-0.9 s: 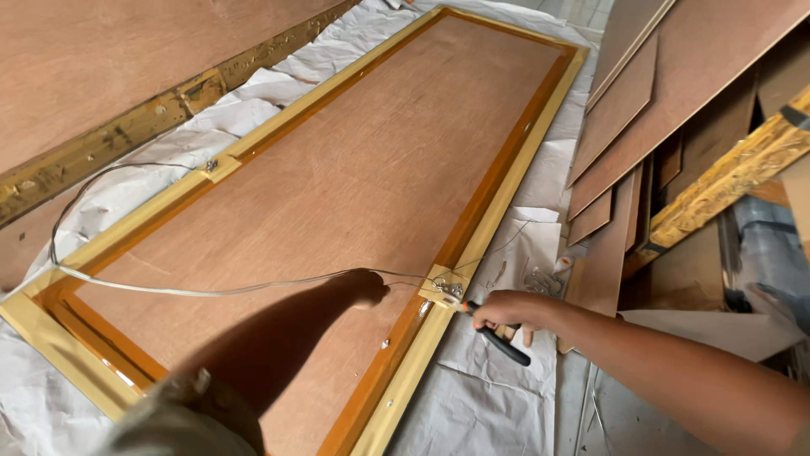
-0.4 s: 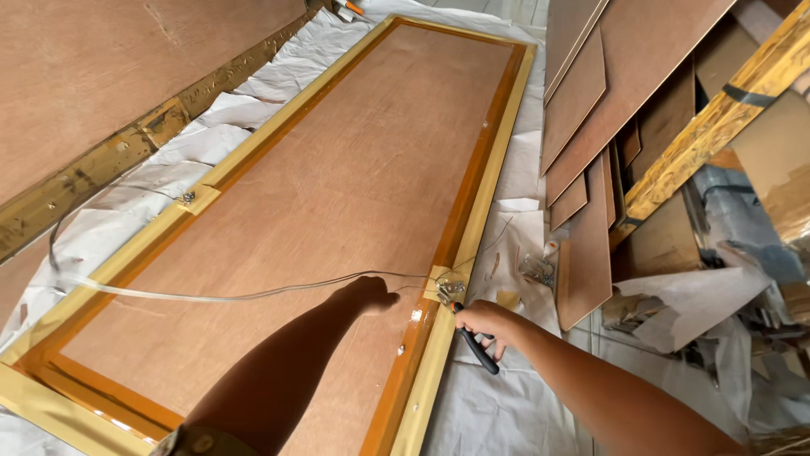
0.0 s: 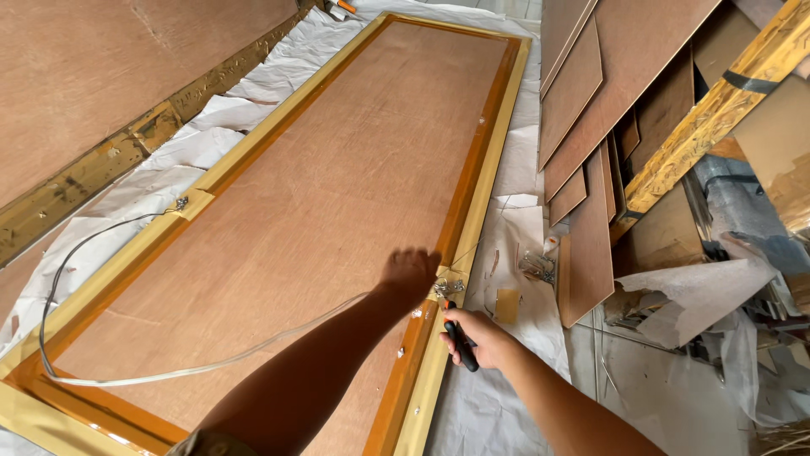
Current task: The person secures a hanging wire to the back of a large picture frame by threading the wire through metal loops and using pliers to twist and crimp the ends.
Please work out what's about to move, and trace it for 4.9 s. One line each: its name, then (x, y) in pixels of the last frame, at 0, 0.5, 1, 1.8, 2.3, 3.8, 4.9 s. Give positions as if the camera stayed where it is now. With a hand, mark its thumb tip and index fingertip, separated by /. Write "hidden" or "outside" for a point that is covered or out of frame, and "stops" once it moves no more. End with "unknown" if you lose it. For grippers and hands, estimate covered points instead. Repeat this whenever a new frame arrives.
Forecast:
pliers with black and orange handles: (454, 326) (437, 335) (458, 306) (450, 300) (463, 332) (436, 317) (484, 331)
silver hanging wire: (152, 377) (151, 328) (147, 391) (147, 391) (143, 408) (165, 324) (180, 401)
left hand: (426, 290)/(419, 271) (422, 284)/(408, 286) (433, 311)/(430, 332) (423, 278)/(413, 311) (399, 292)/(392, 304) (436, 268)/(415, 281) (407, 277)/(406, 257)
right hand: (440, 312)/(447, 326) (422, 342)/(425, 345) (451, 300)/(449, 310) (451, 302)/(460, 328) (461, 335)/(462, 346) (433, 324)/(431, 329) (485, 326)/(492, 326)

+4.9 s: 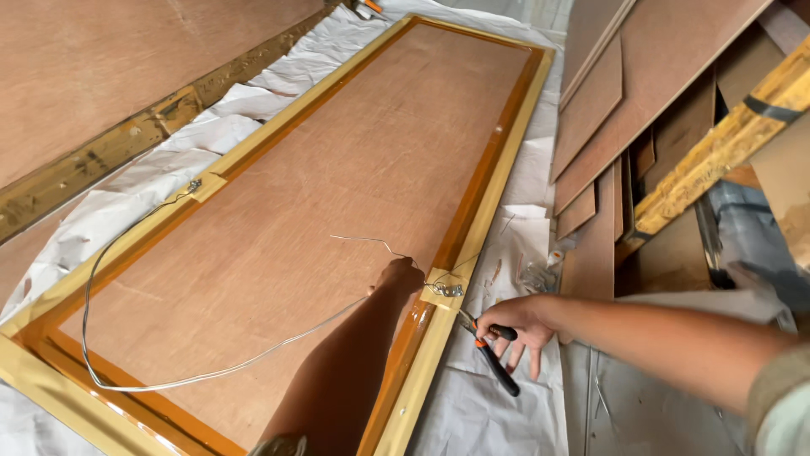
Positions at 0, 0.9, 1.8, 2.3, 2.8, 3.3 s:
pliers with black and orange handles: (487, 343) (468, 307) (447, 312) (464, 306) (463, 307) (454, 316)
silver hanging wire: (184, 383) (212, 380) (201, 376) (208, 382) (213, 375) (209, 382)
left hand: (415, 282)/(416, 261) (425, 288)/(436, 283) (416, 286)/(435, 281) (425, 291)/(440, 291) (428, 292)/(440, 293) (421, 289)/(435, 287)
right hand: (489, 339)/(495, 339) (469, 292)/(481, 299) (447, 294)/(456, 304) (467, 289)/(479, 295) (459, 292)/(455, 314) (446, 306)/(442, 322)

